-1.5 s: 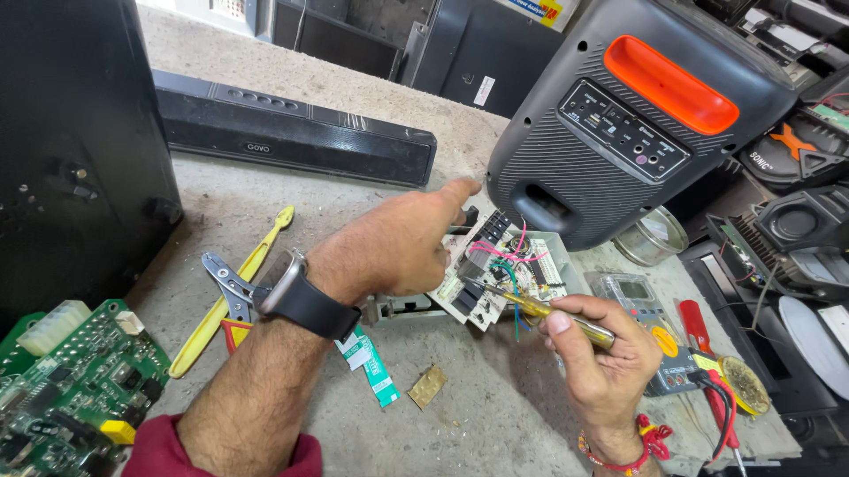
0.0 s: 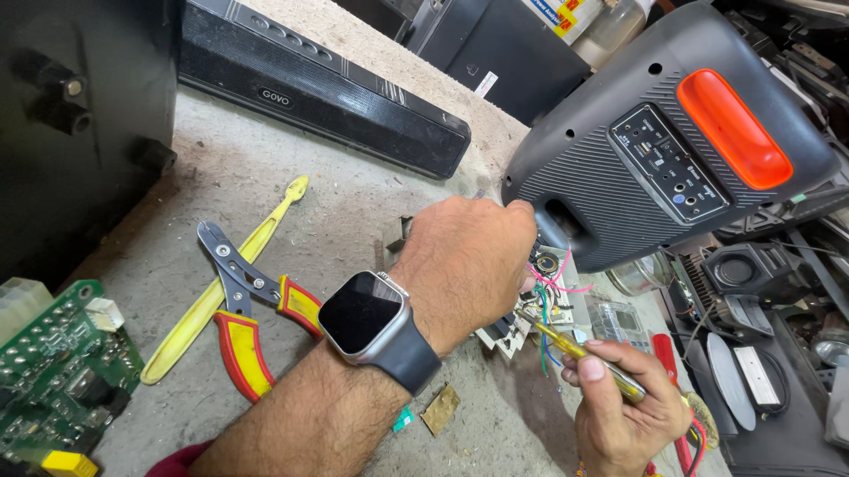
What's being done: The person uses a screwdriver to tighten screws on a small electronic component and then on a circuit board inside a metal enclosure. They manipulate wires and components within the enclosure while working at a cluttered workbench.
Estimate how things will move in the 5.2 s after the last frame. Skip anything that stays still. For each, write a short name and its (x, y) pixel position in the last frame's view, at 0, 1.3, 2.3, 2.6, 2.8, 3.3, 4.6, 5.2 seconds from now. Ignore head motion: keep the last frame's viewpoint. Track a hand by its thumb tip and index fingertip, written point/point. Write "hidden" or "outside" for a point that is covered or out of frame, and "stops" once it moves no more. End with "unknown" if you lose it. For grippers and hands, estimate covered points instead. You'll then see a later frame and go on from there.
yellow tester screwdriver: (573, 348) (522, 341) (571, 353) (564, 351) (559, 345) (565, 355) (531, 313) (514, 295)
white circuit board with wires: (531, 302) (506, 281) (532, 297) (533, 298) (533, 298) (523, 292) (473, 247) (470, 248)
left hand: (522, 280)/(502, 247) (497, 279)/(494, 250) (528, 284)/(523, 265) (531, 283)/(524, 265) (530, 288)/(523, 266) (516, 283)/(514, 259) (469, 232)/(469, 205) (465, 232)/(466, 205)
right hand: (588, 359)/(593, 348) (537, 352)/(544, 338) (593, 365)/(603, 352) (581, 360)/(591, 350) (578, 357)/(590, 346) (586, 369)/(595, 356) (529, 327)/(546, 314) (516, 322)/(528, 309)

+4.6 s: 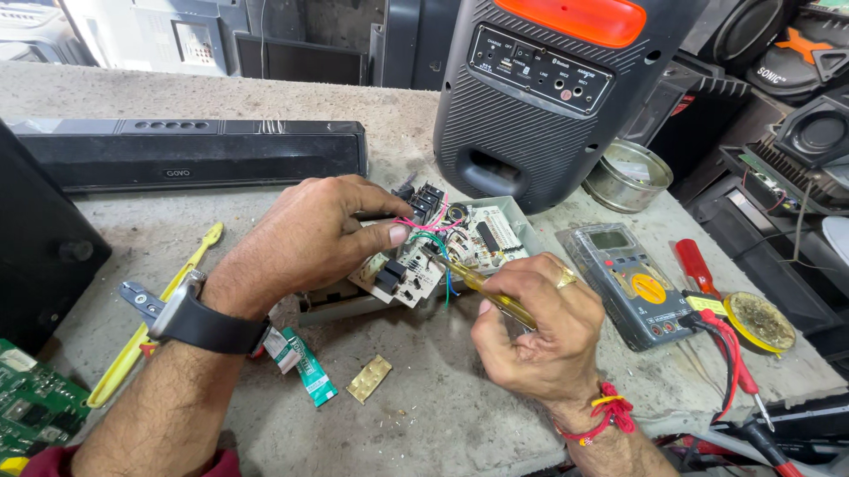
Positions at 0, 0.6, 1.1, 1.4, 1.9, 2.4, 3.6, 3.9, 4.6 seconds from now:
yellow tester screwdriver: (484, 288) (460, 277) (449, 282) (450, 284) (450, 291) (454, 295) (553, 270) (564, 261) (555, 263)
white circuit board with wires: (422, 246) (421, 248) (415, 248) (419, 249) (421, 249) (424, 249) (492, 252) (500, 254) (510, 250)
left hand: (406, 236)/(407, 211) (403, 237)/(407, 211) (397, 239)/(399, 214) (394, 240)/(399, 210) (395, 240)/(400, 213) (394, 243)/(399, 217) (473, 227)/(480, 216) (480, 229)/(487, 218) (485, 227)/(493, 216)
right hand: (491, 301)/(495, 284) (477, 300)/(472, 285) (467, 308)/(464, 295) (465, 310)/(462, 293) (465, 315)/(464, 299) (464, 314)/(470, 296) (573, 266)/(568, 254) (582, 252)/(579, 254) (570, 261)/(572, 249)

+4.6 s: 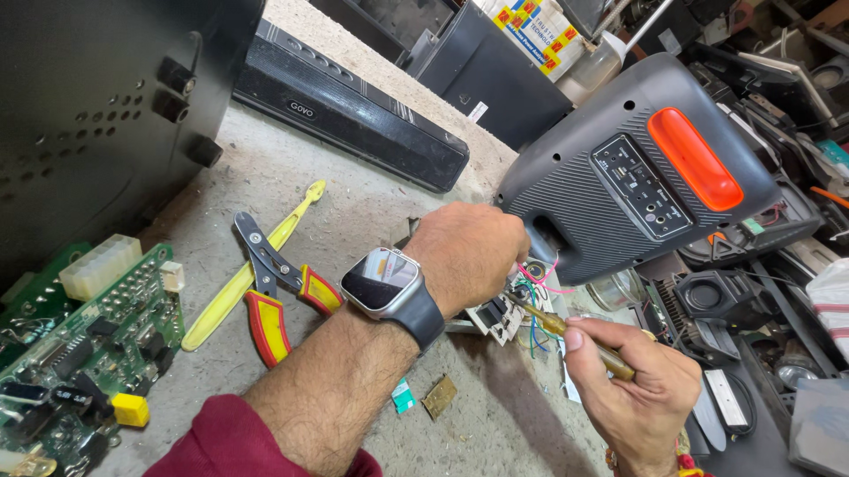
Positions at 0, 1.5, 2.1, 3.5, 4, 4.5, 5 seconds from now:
yellow tester screwdriver: (557, 326) (549, 323) (567, 288) (552, 253) (547, 257) stops
white circuit board with wires: (517, 298) (511, 294) (462, 280) (408, 256) (415, 256) stops
left hand: (505, 270)/(512, 262) (505, 270)/(509, 265) (448, 248)/(464, 236) (374, 248)/(401, 213) (387, 246)/(414, 218) (389, 242)/(417, 223) (388, 245)/(415, 225)
right hand: (571, 329)/(576, 320) (565, 328)/(567, 320) (607, 298)/(593, 291) (591, 263)/(574, 256) (587, 265)/(570, 258) stops

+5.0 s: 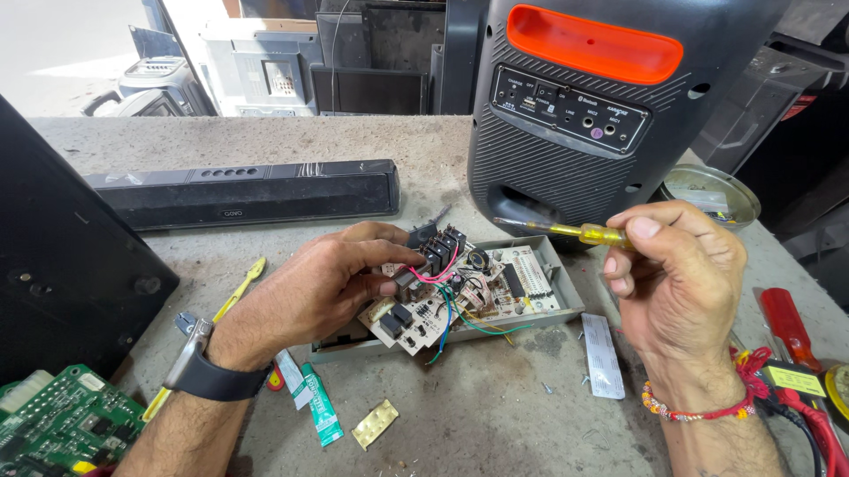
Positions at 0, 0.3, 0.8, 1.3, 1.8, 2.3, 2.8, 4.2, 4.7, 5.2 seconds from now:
yellow tester screwdriver: (593, 235) (586, 248) (579, 253) (594, 245) (504, 279) (497, 282) (513, 282) (615, 257) (681, 175) (663, 326)
white circuit board with wires: (435, 289) (429, 290) (426, 291) (432, 290) (441, 290) (435, 290) (420, 293) (413, 297) (390, 304) (390, 304)
left hand: (397, 290)/(419, 260) (399, 291)/(420, 262) (406, 292)/(425, 263) (399, 289)/(421, 261) (374, 289)/(408, 259) (397, 289)/(419, 258) (414, 291)/(431, 258) (430, 287)/(453, 229) (404, 282)/(376, 173) (387, 315)/(372, 183)
right hand: (649, 220)/(626, 225) (643, 236)/(620, 241) (632, 241)/(614, 247) (646, 235)/(629, 235) (527, 266)/(523, 270) (517, 273)/(517, 272) (533, 272)/(531, 272) (660, 249)/(644, 251) (734, 197)/(714, 177) (683, 345)/(680, 334)

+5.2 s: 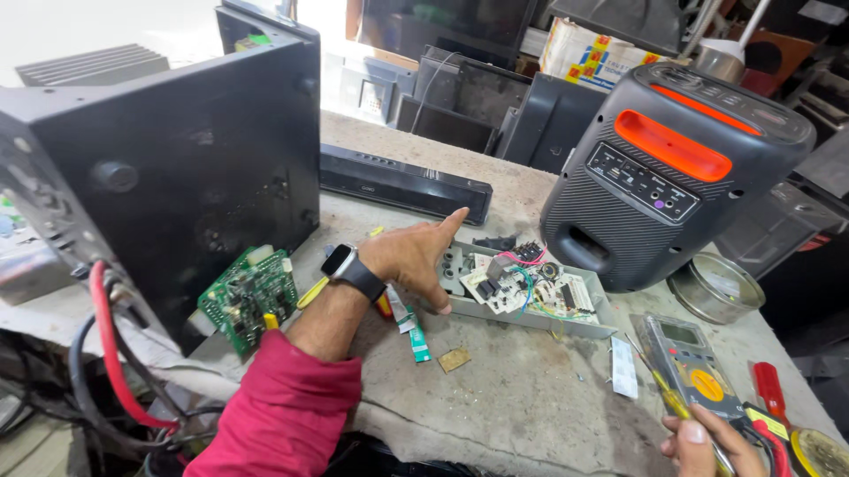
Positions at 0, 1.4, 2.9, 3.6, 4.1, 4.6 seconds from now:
yellow tester screwdriver: (671, 395) (675, 372) (691, 400) (672, 398) (660, 387) (671, 408)
white circuit board with wires: (515, 278) (515, 278) (531, 292) (582, 350) (565, 348) (562, 344)
grey open enclosure: (517, 294) (517, 294) (506, 301) (559, 363) (555, 364) (550, 356)
left hand: (443, 313)/(456, 205) (376, 298)/(378, 289) (441, 336)/(404, 223) (586, 467)/(478, 342) outside/(501, 355) (570, 467)/(499, 365)
right hand: (686, 414)/(685, 406) (677, 412)/(682, 398) (675, 403)/(699, 411) (660, 405)/(680, 406) (664, 400)/(680, 403) (542, 471)/(651, 420)

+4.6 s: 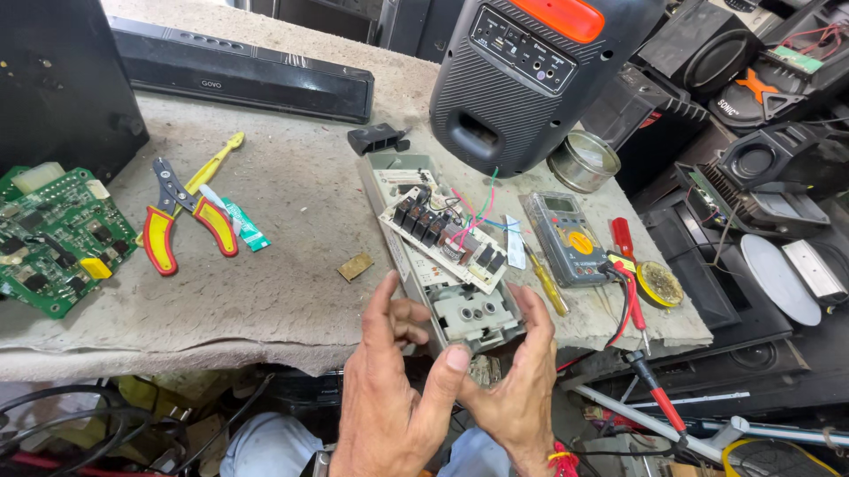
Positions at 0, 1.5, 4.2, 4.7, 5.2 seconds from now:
white circuit board with wires: (446, 238) (425, 245) (425, 246) (424, 249) (427, 242)
grey open enclosure: (438, 254) (428, 272) stops
left hand: (465, 351)/(390, 274) (421, 231)/(424, 172) (378, 270)/(389, 152) stops
right hand: (444, 360)/(531, 292) (495, 346)/(518, 256) unknown

